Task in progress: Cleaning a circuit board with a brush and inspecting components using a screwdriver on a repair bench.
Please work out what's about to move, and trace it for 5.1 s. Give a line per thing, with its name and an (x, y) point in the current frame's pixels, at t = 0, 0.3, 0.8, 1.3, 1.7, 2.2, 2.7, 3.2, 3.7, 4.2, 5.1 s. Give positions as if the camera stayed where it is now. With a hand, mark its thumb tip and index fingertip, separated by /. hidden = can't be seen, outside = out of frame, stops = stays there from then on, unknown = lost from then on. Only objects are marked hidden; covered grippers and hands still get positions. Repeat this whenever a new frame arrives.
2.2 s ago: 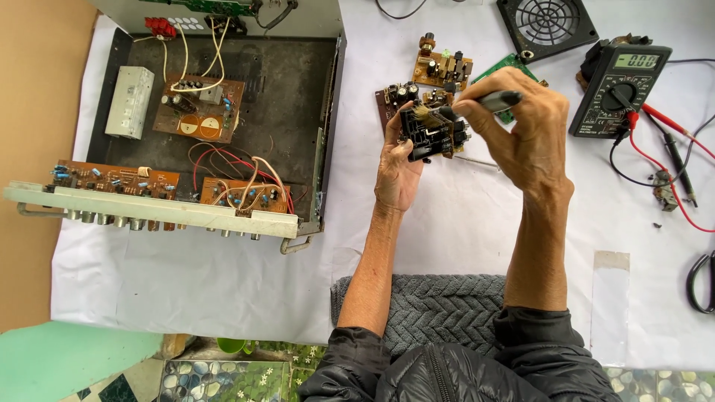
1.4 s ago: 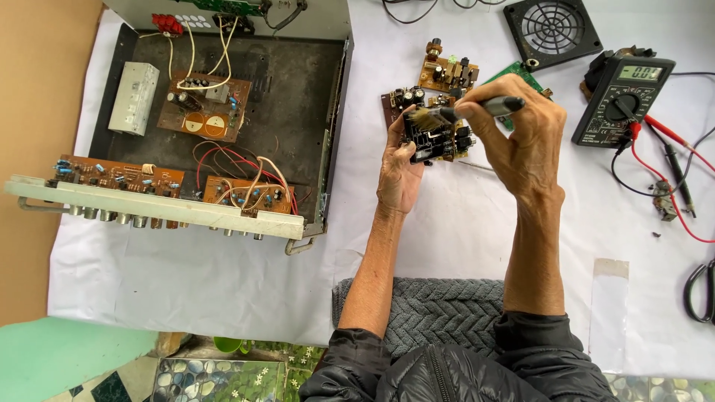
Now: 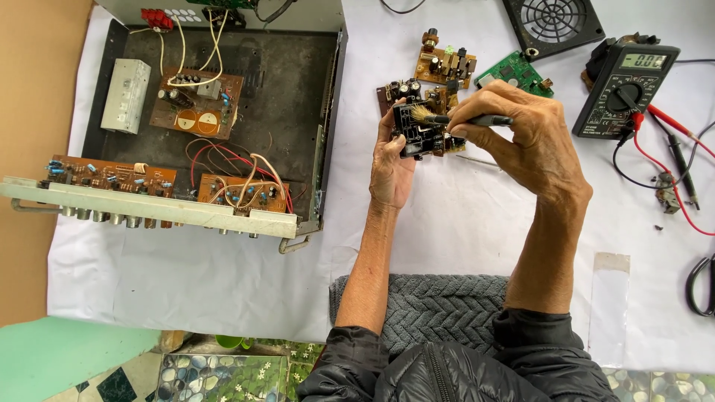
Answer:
paintbrush with gray and black handle: (460, 118) (456, 122) (461, 121) (467, 115) (459, 117) (466, 107) (457, 106) (477, 107) (500, 94) (511, 90) (509, 91)
right hand: (449, 129)/(452, 129) (442, 134)/(443, 132) (448, 130)/(447, 130) (450, 121)/(453, 121) (444, 122)/(448, 123) (448, 108)/(453, 106) (445, 100)/(449, 103) (469, 90)/(468, 97) (498, 76)/(487, 84) (517, 69)/(500, 80) (517, 71)/(499, 80)

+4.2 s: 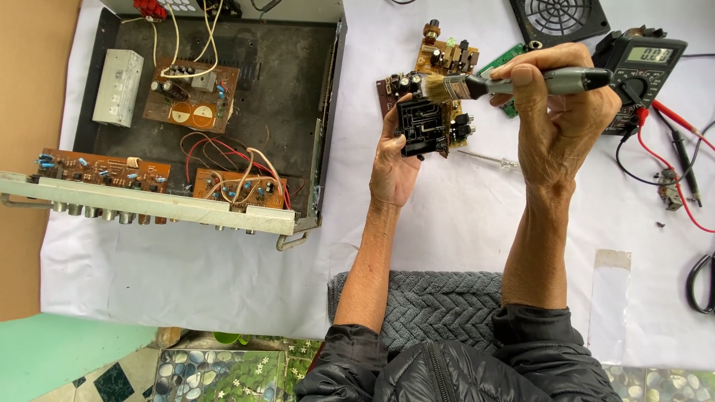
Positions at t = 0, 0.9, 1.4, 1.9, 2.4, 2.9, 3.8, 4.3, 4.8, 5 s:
paintbrush with gray and black handle: (516, 84) (514, 85) (521, 83) (519, 81) (539, 79) (483, 85) (490, 101) (484, 102) (486, 101) (475, 104)
small circuit board with black connector block: (425, 127) (427, 130) (436, 134) (436, 135) (443, 138) (439, 137) stops
left hand: (406, 136)/(408, 96) (406, 137)/(412, 100) (414, 139)/(422, 105) (414, 139)/(420, 106) (421, 141)/(430, 108) (416, 141)/(426, 109) (414, 138)/(419, 108) stops
right hand: (523, 62)/(504, 73) (523, 64)/(504, 74) (528, 60)/(509, 72) (525, 56)/(508, 73) (552, 60)/(537, 60) (466, 85)/(468, 97) (471, 90)/(470, 96) (468, 91)/(465, 95) (471, 89)/(468, 92) (458, 96)/(454, 97)

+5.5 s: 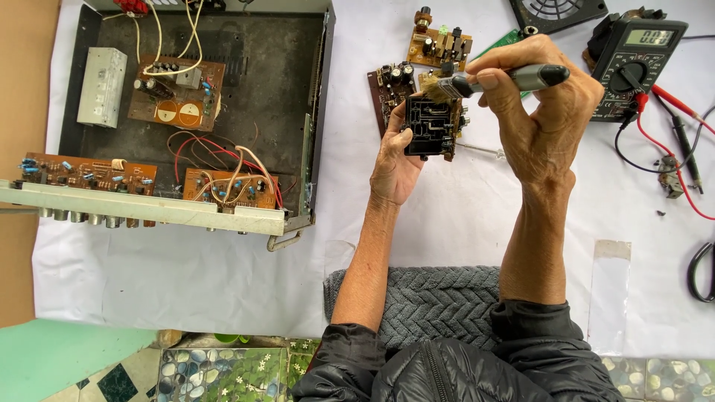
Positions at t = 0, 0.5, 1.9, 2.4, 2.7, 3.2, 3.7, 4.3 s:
paintbrush with gray and black handle: (493, 82) (518, 72) (477, 82) (495, 69) (485, 74) (471, 79) (459, 95) (451, 99)
right hand: (485, 66)/(474, 69) (525, 54)/(503, 56) (463, 65)/(461, 74) (493, 47)/(481, 57) (476, 50)/(468, 65) (452, 62)/(459, 74) (431, 94)/(439, 98) (429, 102)/(429, 101)

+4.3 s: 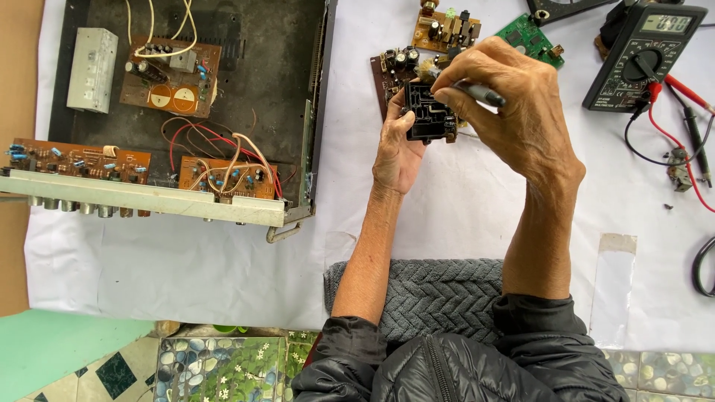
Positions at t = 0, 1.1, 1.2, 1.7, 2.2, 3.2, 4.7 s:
paintbrush with gray and black handle: (460, 87) (447, 111) (449, 105) (477, 72) (484, 72) (589, 37) (521, 64)
right hand: (437, 90)/(438, 89) (425, 133)/(418, 114) (429, 118)/(419, 105) (443, 72)/(449, 69) (449, 71)/(455, 70) (559, 20)/(562, 14) (483, 62)/(495, 58)

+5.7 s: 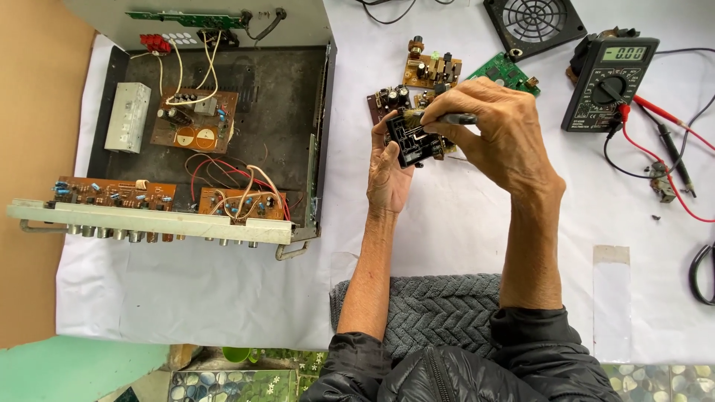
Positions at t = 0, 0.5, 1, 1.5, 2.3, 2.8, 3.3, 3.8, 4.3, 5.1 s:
paintbrush with gray and black handle: (440, 118) (452, 108) (435, 116) (426, 121) (480, 74) (449, 98) (447, 102) (447, 100) (452, 95) (482, 76)
left hand: (395, 141)/(393, 112) (389, 142)/(388, 114) (384, 139)/(386, 111) (381, 138)/(383, 112) (392, 147)/(397, 115) (390, 147)/(400, 115) (389, 143)/(399, 114) (390, 140)/(404, 114) (392, 140)/(409, 112) (411, 149)/(410, 108)
right hand: (419, 122)/(427, 122) (428, 113)/(434, 107) (414, 120)/(420, 119) (406, 128)/(408, 123) (465, 73)/(463, 81) (426, 105)/(428, 107) (422, 114)/(425, 109) (423, 118)/(430, 113) (441, 108)/(437, 111) (460, 74)/(476, 101)

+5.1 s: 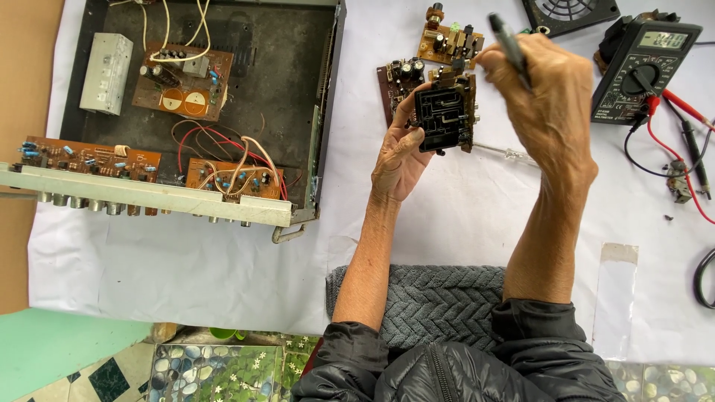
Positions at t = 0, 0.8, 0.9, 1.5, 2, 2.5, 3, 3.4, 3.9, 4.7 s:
paintbrush with gray and black handle: (512, 54) (488, 82) (487, 84) (480, 97) (468, 109) (469, 104) (516, 76) (628, 71) (647, 73) (640, 72)
small circuit board with black connector block: (445, 116) (439, 118) (438, 118) (434, 117) (427, 115) (427, 114) (428, 115) (477, 152) (450, 134) (454, 132)
left hand: (425, 131)/(427, 85) (419, 125)/(416, 85) (421, 124)/(414, 83) (417, 124)/(409, 85) (409, 122)/(401, 85) (408, 121)/(402, 86) (413, 123)/(404, 82) (460, 158)/(468, 117) (437, 137)/(439, 103) (449, 156)/(464, 111)
right hand: (488, 50)/(502, 82) (464, 64)/(462, 91) (466, 64)/(464, 94) (444, 74)/(472, 100) (431, 88)/(458, 116) (435, 84)/(452, 110) (497, 42)/(498, 65) (652, 12)/(596, 56) (677, 18)/(607, 52) (668, 15)/(603, 43)

